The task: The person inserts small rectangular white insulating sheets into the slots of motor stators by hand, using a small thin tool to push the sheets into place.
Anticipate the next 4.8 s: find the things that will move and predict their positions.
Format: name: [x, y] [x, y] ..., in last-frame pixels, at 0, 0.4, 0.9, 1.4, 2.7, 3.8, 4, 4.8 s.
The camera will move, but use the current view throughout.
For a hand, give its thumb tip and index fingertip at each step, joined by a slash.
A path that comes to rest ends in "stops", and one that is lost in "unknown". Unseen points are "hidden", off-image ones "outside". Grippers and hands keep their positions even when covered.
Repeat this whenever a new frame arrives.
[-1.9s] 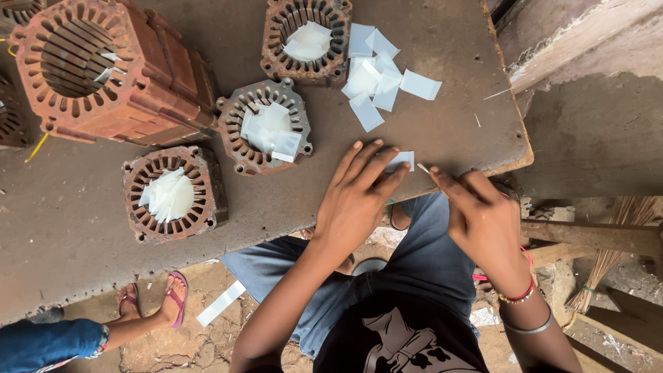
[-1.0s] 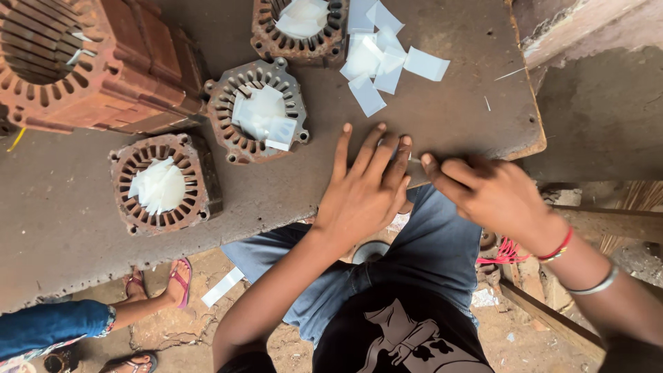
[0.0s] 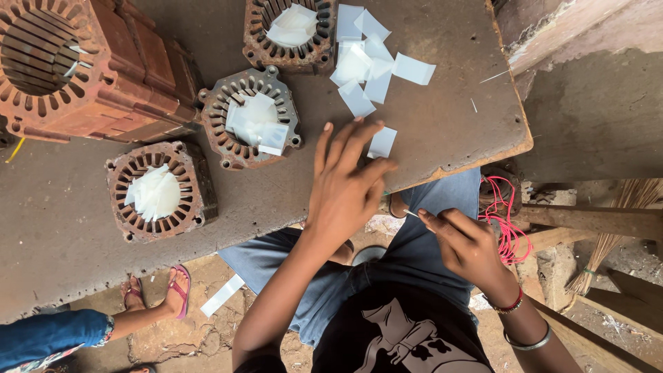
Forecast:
small red-handled screwdriver: [416, 216] [413, 218] [424, 205] [412, 157] [474, 162] [484, 162] stops
white insulating sheet: [381, 143] [385, 146] [390, 160] [385, 159] [278, 154] hidden hidden hidden
white insulating sheet: [272, 139] [272, 139] [272, 139] [272, 139] hidden hidden [271, 104] [257, 118]
left hand: [376, 178]/[386, 167] [377, 174]/[387, 162] [398, 189]/[392, 158] [389, 197]/[391, 165] [288, 138]/[265, 103] [263, 105]/[263, 66] [279, 107]/[251, 73] [272, 113]/[251, 94]
right hand: [443, 226]/[419, 210] [437, 227]/[416, 211] [443, 215]/[430, 202] [451, 177]/[416, 153] [477, 156]/[468, 139] [490, 160]/[479, 142] stops

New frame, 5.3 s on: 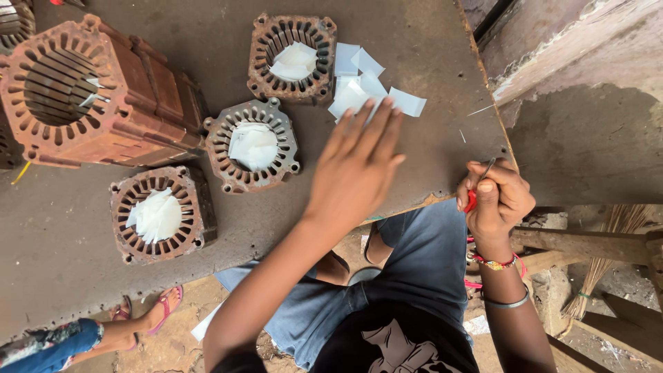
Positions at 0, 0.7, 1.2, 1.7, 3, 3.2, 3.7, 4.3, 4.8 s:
small red-handled screwdriver: [478, 185] [479, 184] [478, 188] [479, 187] [482, 192] [481, 191] [415, 178] [395, 181] [395, 208]
white insulating sheet: [386, 128] [404, 144] [402, 146] [406, 148] [405, 145] [396, 157] [373, 186] [370, 184] [367, 187]
white insulating sheet: [407, 103] [410, 123] [409, 125] [411, 125] [413, 111] stops
left hand: [397, 159]/[391, 114] [402, 197]/[407, 155] [388, 154]/[378, 128] [404, 168]/[409, 142] [413, 166]/[407, 162] [397, 184]/[389, 190] [393, 210]/[379, 189] [377, 213]/[376, 188] [389, 190]/[372, 181]
right hand: [484, 176]/[472, 160] [487, 178]/[474, 162] [488, 183]/[474, 168] [489, 177]/[474, 159] [495, 182]/[478, 164] [493, 181]/[476, 163] [443, 198]/[419, 174] [434, 207]/[400, 179] [431, 216]/[399, 206]

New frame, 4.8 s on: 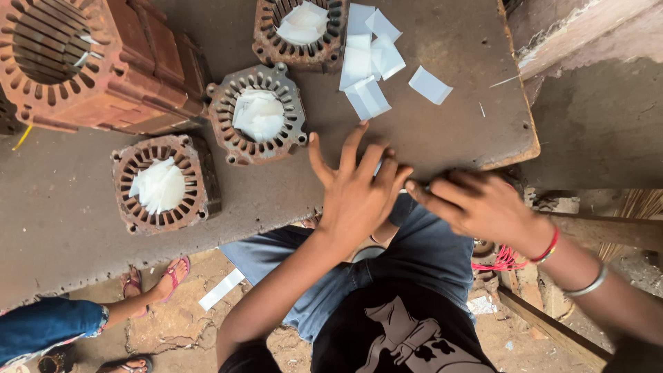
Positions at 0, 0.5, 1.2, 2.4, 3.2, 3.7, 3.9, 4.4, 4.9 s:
small red-handled screwdriver: [408, 191] [419, 221] [436, 192] [411, 167] [475, 165] [473, 164] [475, 164] [477, 165] [478, 168]
white insulating sheet: [381, 168] [389, 148] [389, 154] [385, 152] hidden hidden hidden hidden hidden
white insulating sheet: [430, 85] [430, 85] [430, 85] [430, 85] [430, 85] [430, 85] [430, 85] [435, 88] [416, 129]
left hand: [405, 172]/[387, 162] [380, 177]/[385, 163] [373, 180]/[386, 156] [394, 190]/[391, 151] [281, 134]/[286, 109] [287, 109]/[262, 74] [303, 117]/[263, 76] [440, 148]/[437, 91] [414, 189]/[409, 144]
right hand: [446, 200]/[413, 189] [445, 229]/[422, 213] [460, 202]/[444, 187] [440, 191]/[417, 164] [475, 155]/[470, 142] [474, 152]/[468, 142] [476, 153]/[468, 143] [480, 154]/[471, 144] [480, 159]/[471, 149]

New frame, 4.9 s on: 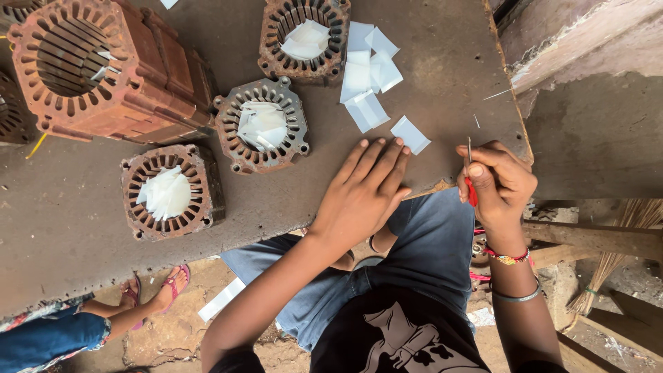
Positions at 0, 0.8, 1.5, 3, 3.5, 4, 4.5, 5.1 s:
small red-handled screwdriver: [470, 171] [472, 175] [415, 164] [421, 170] [408, 175] [408, 160] [431, 156] [417, 159]
white insulating sheet: [410, 135] [402, 166] [388, 165] [387, 167] [386, 162] [386, 159] [381, 179] [387, 170]
left hand: [409, 192]/[403, 148] [410, 188]/[405, 164] [387, 197]/[397, 172] [403, 186]/[402, 170] [391, 200]/[395, 176] [387, 195]/[393, 169] [380, 203]/[401, 185] [400, 199]/[401, 174]
right hand: [471, 162]/[463, 153] [470, 157]/[462, 147] [453, 193]/[418, 163] [450, 189]/[421, 163] [454, 197]/[412, 173] [448, 191]/[414, 160] [448, 170]/[430, 146] [447, 178]/[416, 152]

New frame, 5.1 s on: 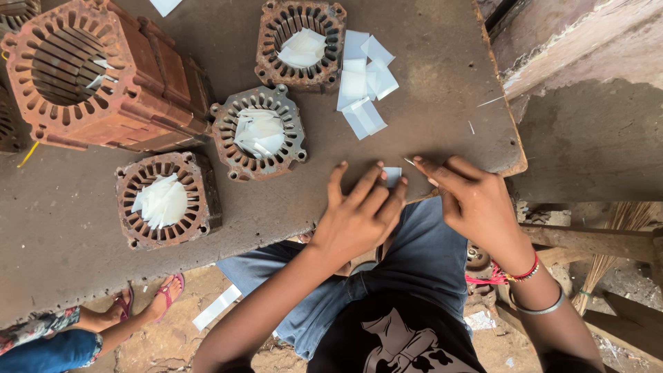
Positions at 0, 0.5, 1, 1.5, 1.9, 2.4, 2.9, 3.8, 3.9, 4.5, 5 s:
small red-handled screwdriver: [416, 166] [410, 179] [407, 192] [475, 180] [473, 178] [475, 177] [478, 178] [418, 166] [416, 165] [409, 185] [474, 174]
white insulating sheet: [386, 176] [388, 175] [387, 177] [320, 151] [256, 127] hidden hidden hidden hidden hidden hidden
white insulating sheet: [368, 117] [368, 117] [368, 117] [368, 117] [368, 117] [368, 117] [383, 120] [394, 156] [393, 154] [390, 160] [384, 170]
left hand: [399, 206]/[401, 181] [393, 211]/[398, 180] [400, 205]/[396, 174] [340, 193]/[353, 183] [247, 138]/[249, 99] [290, 141]/[265, 99] [363, 142]/[376, 120] [384, 192]/[400, 164] [383, 191]/[399, 162] [391, 187]/[398, 160] [377, 188]/[389, 174]
right hand: [445, 185]/[415, 159] [452, 201]/[411, 176] [449, 205]/[418, 193] [474, 166]/[467, 151] [474, 169]/[465, 155] [476, 168]/[465, 154] [480, 166]/[467, 152] [452, 191]/[417, 161] [452, 189]/[418, 160] [461, 200]/[419, 185] [472, 166]/[471, 147]

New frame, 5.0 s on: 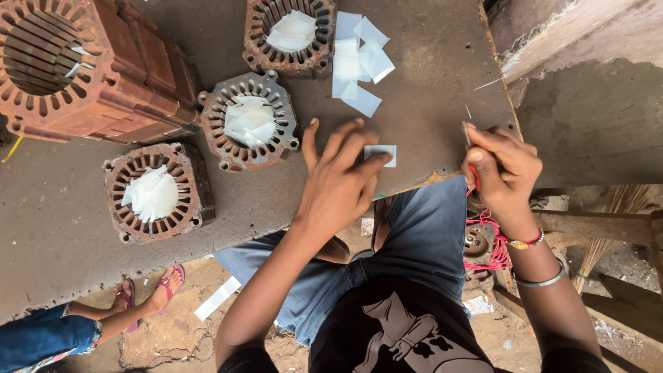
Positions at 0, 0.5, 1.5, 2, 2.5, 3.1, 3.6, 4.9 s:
small red-handled screwdriver: [471, 157] [403, 159] [477, 163] [484, 162] [467, 165] [406, 164] [401, 177] [403, 165]
white insulating sheet: [380, 155] [382, 153] [256, 110] hidden hidden hidden hidden hidden
white insulating sheet: [360, 99] [360, 99] [360, 99] [372, 99] [388, 163] [385, 152] [382, 150] [381, 162]
left hand: [373, 174]/[385, 160] [382, 193]/[390, 163] [246, 134]/[272, 103] [365, 144]/[371, 108] [396, 199]/[393, 170] [381, 192]/[390, 167] [384, 196]/[392, 155] [378, 198]/[390, 174]
right hand: [469, 150]/[468, 130] [444, 180]/[405, 154] [479, 156]/[477, 134] [485, 145]/[476, 126] [468, 149]/[461, 136] [446, 188]/[407, 159] [438, 193]/[405, 173] [445, 189]/[407, 163]

